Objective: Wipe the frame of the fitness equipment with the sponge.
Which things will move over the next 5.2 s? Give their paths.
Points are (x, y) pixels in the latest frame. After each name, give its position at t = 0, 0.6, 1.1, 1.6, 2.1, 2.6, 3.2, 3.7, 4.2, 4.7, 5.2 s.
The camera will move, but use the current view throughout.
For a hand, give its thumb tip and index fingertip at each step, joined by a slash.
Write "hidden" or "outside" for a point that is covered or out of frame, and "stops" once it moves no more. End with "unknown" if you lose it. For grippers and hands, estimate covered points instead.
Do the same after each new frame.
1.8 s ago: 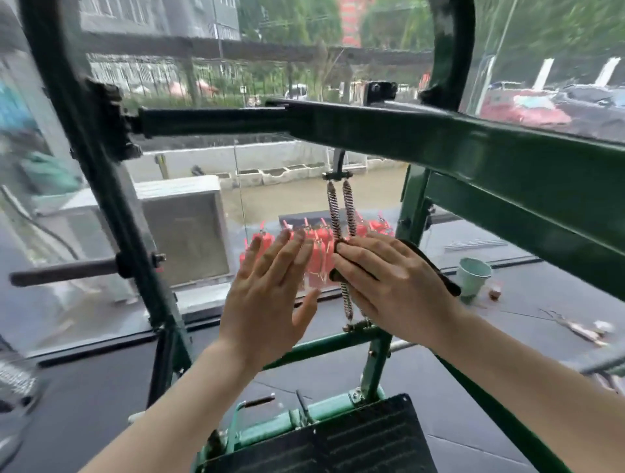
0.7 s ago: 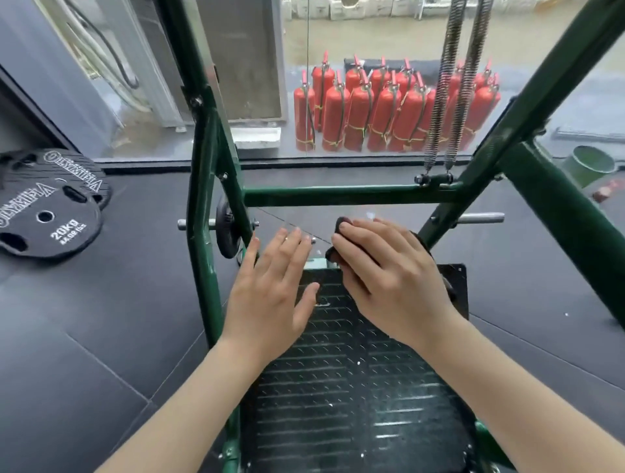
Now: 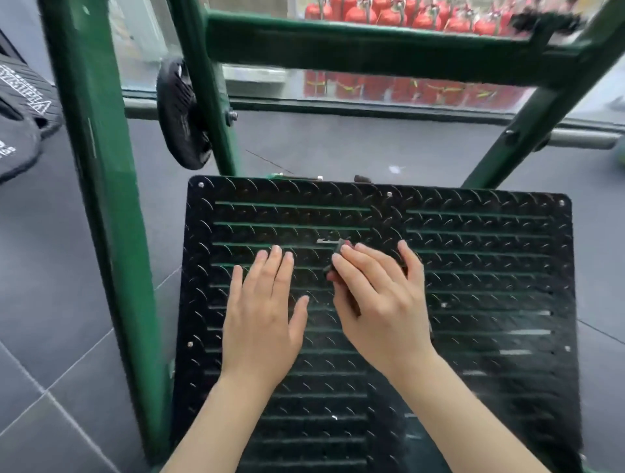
dark gray and red sponge: (338, 261) (260, 249) (264, 238) (251, 244) (255, 247) (316, 238) (328, 241) (343, 242) (299, 242) (276, 237) (279, 237)
left hand: (300, 295)/(283, 257) (271, 309)/(243, 267) (268, 303)/(240, 254) (268, 304)/(243, 253) (266, 305)/(245, 254) (302, 314)/(282, 257) (303, 317)/(283, 258) (303, 317)/(282, 258) (292, 319)/(260, 255) (285, 322)/(262, 254) (286, 323)/(262, 253)
right hand: (346, 273)/(341, 258) (264, 253)/(262, 242) (266, 241)/(266, 239) (256, 246)/(251, 233) (259, 250)/(255, 240) (318, 244)/(317, 234) (331, 245)/(329, 236) (347, 246)/(345, 236) (305, 245)/(301, 236) (283, 243)/(276, 232) (281, 239)/(279, 230)

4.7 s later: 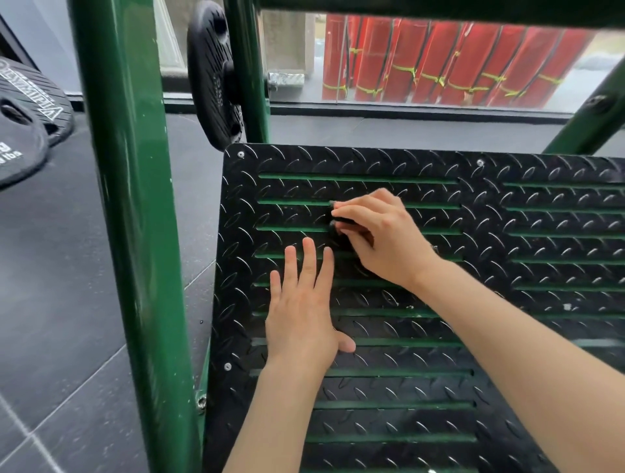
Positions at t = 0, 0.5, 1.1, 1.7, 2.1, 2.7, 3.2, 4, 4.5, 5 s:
dark gray and red sponge: (339, 219) (345, 218) (416, 233) (573, 246) (564, 237) (624, 232) outside outside outside (580, 288)
left hand: (355, 335)/(322, 240) (355, 335)/(322, 240) (425, 318)/(400, 238) (539, 307)/(508, 256) (532, 306)/(503, 258) (534, 305)/(504, 259) (533, 306)/(505, 259) (530, 306)/(505, 261) (528, 311)/(510, 266) (508, 334)/(494, 288)
right hand: (348, 226)/(338, 212) (349, 219)/(342, 210) (421, 242)/(420, 226) (573, 257)/(573, 237) (572, 239)/(569, 225) outside outside outside outside (581, 302)/(585, 283)

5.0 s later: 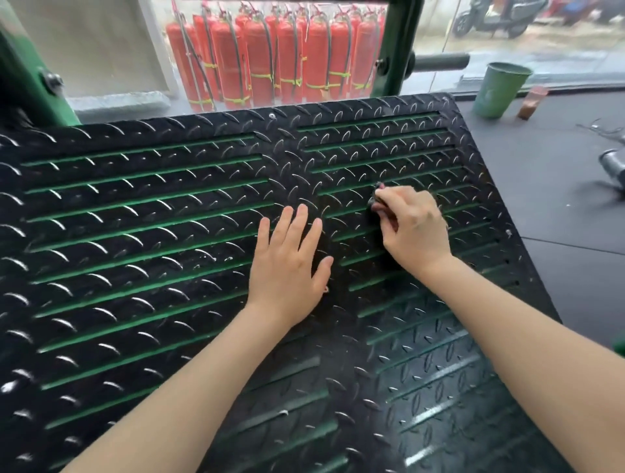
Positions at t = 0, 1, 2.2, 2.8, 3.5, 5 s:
dark gray and red sponge: (379, 202) (179, 317) (148, 285) (149, 292) (129, 307) (362, 261)
left hand: (326, 255)/(312, 221) (155, 366)/(119, 314) (164, 364)/(108, 313) (163, 364)/(101, 314) (162, 363)/(100, 312) (319, 300)/(299, 242)
right hand: (383, 213)/(381, 196) (193, 324)/(173, 312) (155, 288)/(145, 281) (166, 298)/(147, 290) (141, 320)/(129, 307) (373, 268)/(361, 251)

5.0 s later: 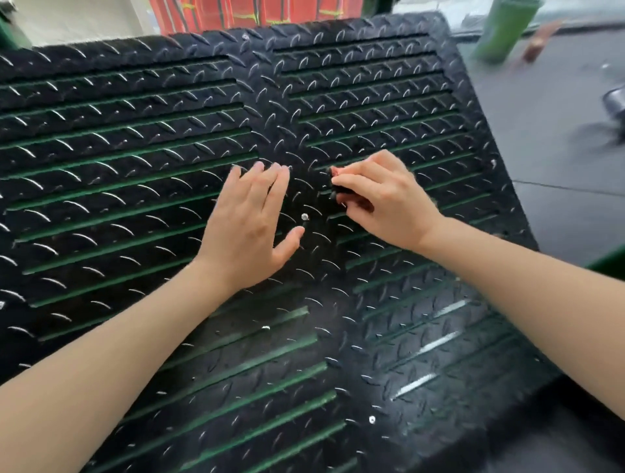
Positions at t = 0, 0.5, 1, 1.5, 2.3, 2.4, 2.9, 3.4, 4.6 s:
dark gray and red sponge: (341, 187) (417, 169) (428, 165) (459, 160) (380, 190) (379, 192) (384, 192) (317, 244) (191, 336)
left hand: (297, 225)/(276, 167) (370, 223)/(353, 179) (375, 229)/(351, 179) (377, 231)/(350, 180) (376, 233)/(350, 182) (376, 232)/(349, 182) (377, 234)/(350, 183) (282, 290)/(271, 242) (165, 377)/(126, 325)
right hand: (351, 193)/(339, 178) (418, 170)/(417, 157) (430, 168)/(429, 153) (458, 160)/(458, 149) (384, 198)/(381, 180) (385, 199)/(378, 180) (385, 201)/(382, 184) (331, 247)/(315, 231) (210, 335)/(185, 319)

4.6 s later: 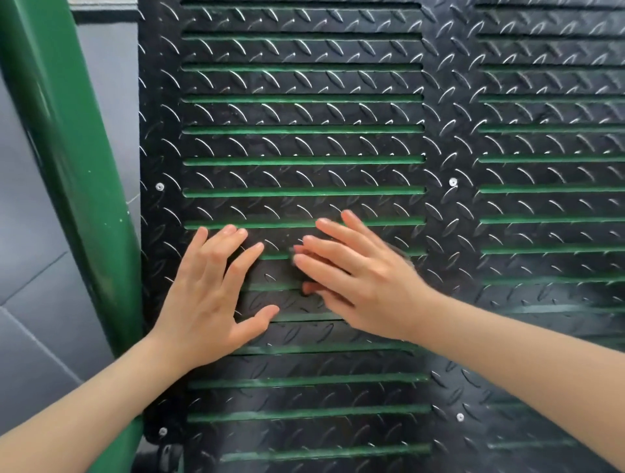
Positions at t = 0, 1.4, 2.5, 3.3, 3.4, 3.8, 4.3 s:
dark gray and red sponge: (307, 269) (279, 239) (620, 280) (580, 291) (548, 300) outside outside
left hand: (272, 299)/(250, 239) (272, 299)/(248, 238) (523, 324)/(536, 256) (533, 336)/(539, 254) (533, 338)/(539, 254) (616, 372)/(620, 285) outside
right hand: (323, 275)/(305, 252) (294, 243)/(281, 226) (624, 301)/outside (582, 306)/(588, 281) (556, 312)/(557, 287) outside outside

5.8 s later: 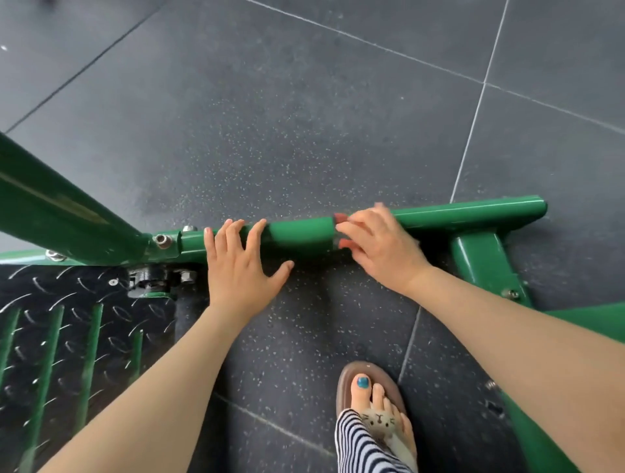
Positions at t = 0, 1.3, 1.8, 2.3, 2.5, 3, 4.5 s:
dark gray and red sponge: (343, 231) (455, 238) (470, 247) (438, 227) (372, 190) (307, 116) outside
left hand: (290, 260)/(257, 223) (408, 244)/(384, 209) (446, 263)/(425, 210) (404, 274)/(378, 224) (350, 237)/(323, 191) (300, 157)/(273, 113) outside
right hand: (355, 241)/(348, 225) (465, 254)/(463, 232) (477, 253)/(481, 236) (440, 239)/(445, 216) (380, 202)/(379, 176) (317, 123)/(310, 100) outside

